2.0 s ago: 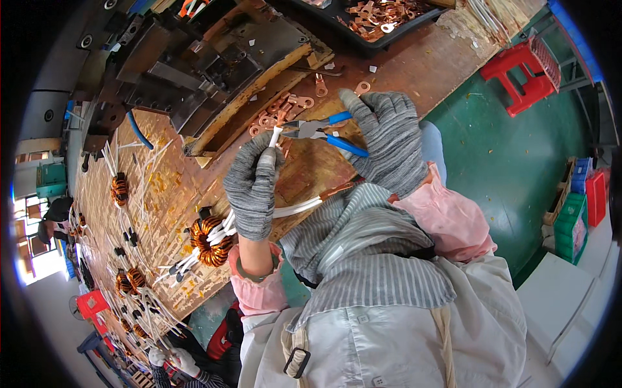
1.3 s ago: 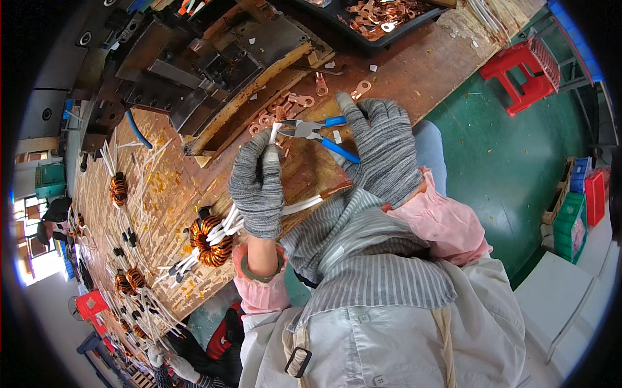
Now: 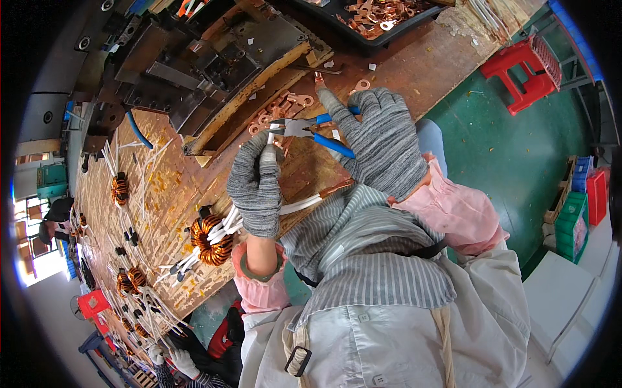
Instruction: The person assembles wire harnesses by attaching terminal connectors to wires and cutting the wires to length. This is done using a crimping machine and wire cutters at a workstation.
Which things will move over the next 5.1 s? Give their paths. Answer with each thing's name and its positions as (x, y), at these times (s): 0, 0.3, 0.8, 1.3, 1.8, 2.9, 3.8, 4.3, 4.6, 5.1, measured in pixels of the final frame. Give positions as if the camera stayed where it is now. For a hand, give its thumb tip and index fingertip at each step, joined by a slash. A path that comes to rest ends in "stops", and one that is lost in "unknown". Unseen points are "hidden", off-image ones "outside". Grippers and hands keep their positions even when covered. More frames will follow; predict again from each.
blue-handled wire cutters: (316, 129) (313, 134) (309, 131) (312, 133) (318, 136) (318, 158) (317, 157) (316, 137) (309, 159) (304, 166)
left hand: (267, 152)/(264, 138) (265, 150)/(263, 136) (264, 150)/(262, 134) (269, 151)/(265, 135) (271, 151)/(267, 137) (263, 151)/(260, 140) (262, 153)/(256, 142) (255, 158)/(254, 148) (247, 160)/(249, 150) (248, 163)/(249, 153)
right hand: (341, 142)/(328, 90) (341, 144)/(324, 102) (326, 147)/(318, 94) (338, 146)/(322, 103) (336, 153)/(329, 100) (324, 187)/(330, 163) (327, 184)/(338, 181) (326, 157)/(331, 138) (316, 183)/(322, 161) (314, 191)/(320, 196)

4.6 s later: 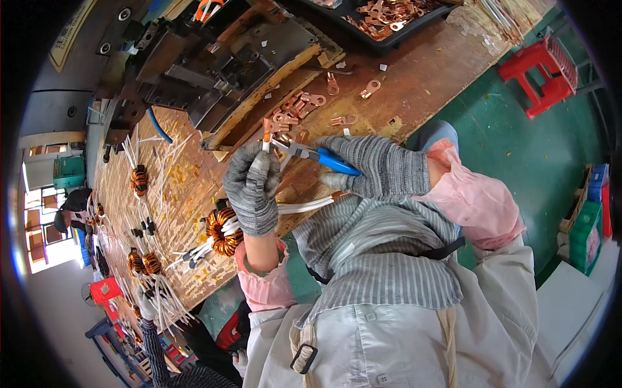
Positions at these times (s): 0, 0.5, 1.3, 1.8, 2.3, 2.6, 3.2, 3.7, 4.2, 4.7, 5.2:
blue-handled wire cutters: (320, 156) (314, 162) (324, 152) (347, 168) (358, 174) (368, 180) (358, 181) (449, 82) (419, 111) (414, 117) (408, 124)
copper toroid coil with white leads: (225, 231) (225, 231) (221, 233) (214, 237) (215, 236) (214, 236) (215, 236) (217, 234) (223, 234) (245, 223) (282, 205)
left hand: (260, 156)/(263, 146) (261, 158)/(262, 149) (268, 168)/(269, 157) (289, 191)/(293, 178) (299, 194)/(301, 181) (300, 200)/(303, 186) (309, 207)/(313, 195) (312, 183)/(317, 170) (314, 156)/(315, 147) (298, 182)/(300, 169) (367, 200)/(379, 186)
right hand: (325, 178)/(332, 158) (322, 186)/(329, 192) (335, 167)/(329, 145) (365, 190)/(333, 164) (371, 201)/(342, 175) (378, 200)/(351, 181) (369, 195)/(335, 172) (426, 104)/(425, 86) (424, 116)/(423, 86) (418, 158)/(417, 122) (460, 184)/(463, 150)

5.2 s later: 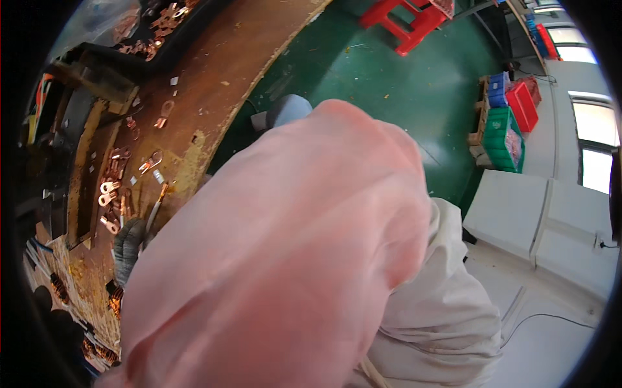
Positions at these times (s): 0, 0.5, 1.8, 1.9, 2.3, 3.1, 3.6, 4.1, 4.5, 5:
blue-handled wire cutters: (207, 136) (200, 150) (150, 197) (148, 202) (147, 200) (155, 178) (159, 185) (157, 178) (156, 182) (156, 221)
copper toroid coil with white leads: (117, 301) (126, 313) (122, 321) (122, 322) (118, 323) (122, 320) stops
left hand: (188, 249)/(195, 226) (160, 219)/(154, 211) (125, 229)/(117, 217) (125, 230)/(119, 219) (127, 219)/(117, 213) (123, 216)/(119, 207) stops
right hand: (286, 178)/(272, 137) (212, 167)/(198, 125) (161, 206)/(149, 168) (162, 216)/(157, 187) (154, 208)/(150, 181) (167, 181)/(151, 143) (166, 190)/(164, 167) (168, 185)/(161, 155) (169, 188)/(159, 157) (161, 222)/(160, 198)

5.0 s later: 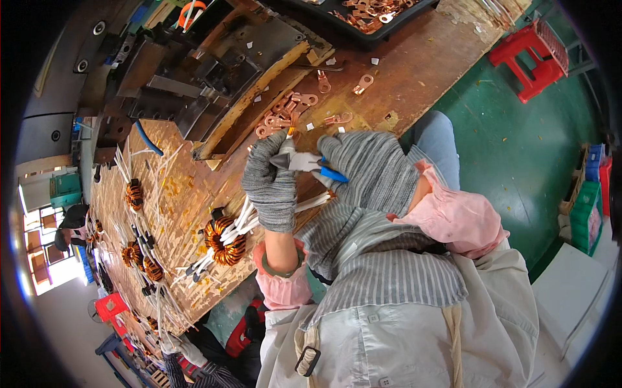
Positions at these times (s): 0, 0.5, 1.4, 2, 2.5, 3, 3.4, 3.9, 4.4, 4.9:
blue-handled wire cutters: (321, 167) (324, 116) (338, 144) (337, 165) (343, 163) (349, 162) (343, 173) (340, 176) (345, 176) (413, 53)
left hand: (287, 149)/(283, 138) (303, 159)/(300, 145) (325, 191)/(320, 179) (332, 198)/(327, 182) (326, 198)/(321, 181) (324, 203)/(316, 193) (327, 208)/(319, 198) (320, 204)/(317, 198) (321, 202)/(317, 195) (316, 173)/(309, 160)
right hand: (328, 169)/(333, 149) (309, 135)/(317, 123) (357, 115)/(331, 104) (351, 138)/(337, 133) (358, 147)/(349, 137) (367, 153)/(343, 139) (367, 162)/(338, 150) (359, 166)/(341, 155) (359, 172)/(346, 161) (398, 49)/(398, 50)

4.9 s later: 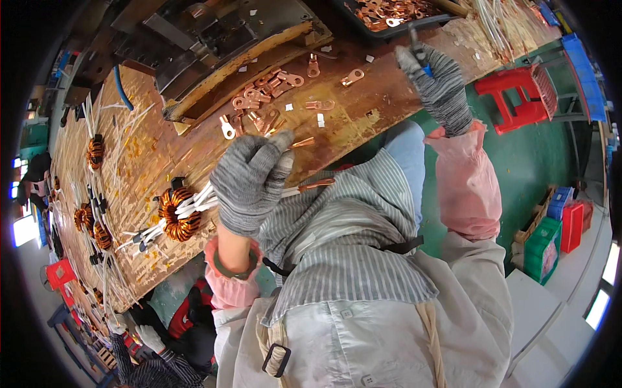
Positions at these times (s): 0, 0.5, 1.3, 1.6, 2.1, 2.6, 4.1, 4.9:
blue-handled wire cutters: (423, 60) (430, 73) (482, 34) (471, 43) (481, 43) stops
copper toroid coil with white leads: (181, 213) (183, 211) (177, 206) (178, 213) (171, 212) (171, 215) (168, 227) (171, 217)
left hand: (289, 155)/(285, 140) (299, 138)/(292, 129) (252, 190)/(235, 170) (258, 206)/(247, 190) (228, 182)/(221, 172) (174, 184)/(176, 160) (155, 195)/(165, 171) (243, 211)/(231, 205)
right hand: (404, 53)/(402, 55) (413, 75)/(419, 64) (471, 37)/(480, 32) (452, 44)/(460, 34) (330, 148)/(327, 125) (270, 177)/(273, 143) (322, 143)/(319, 119) (268, 153)/(267, 146)

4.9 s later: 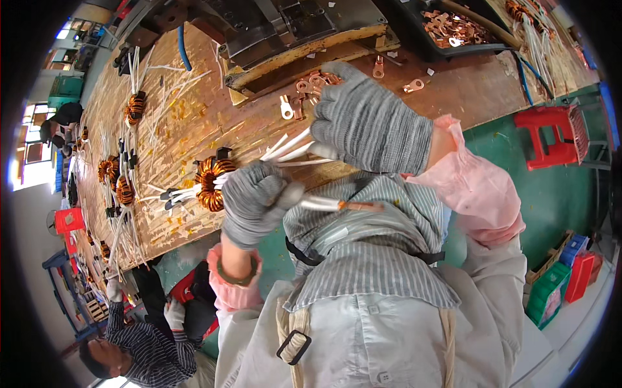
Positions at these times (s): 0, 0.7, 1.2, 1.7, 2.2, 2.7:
copper toroid coil with white leads: (215, 182) (213, 178) (204, 147) (177, 158) (182, 155) (186, 154)
left hand: (291, 191)/(279, 182) (230, 186)/(210, 166) (195, 164)/(207, 134) (239, 145)/(235, 130) (258, 149)/(261, 138) (299, 126)/(302, 108)
right hand: (327, 139)/(326, 132) (306, 132)/(300, 125) (308, 111)/(301, 94) (316, 115)/(309, 102) (322, 107)/(333, 100) (322, 110)/(339, 102)

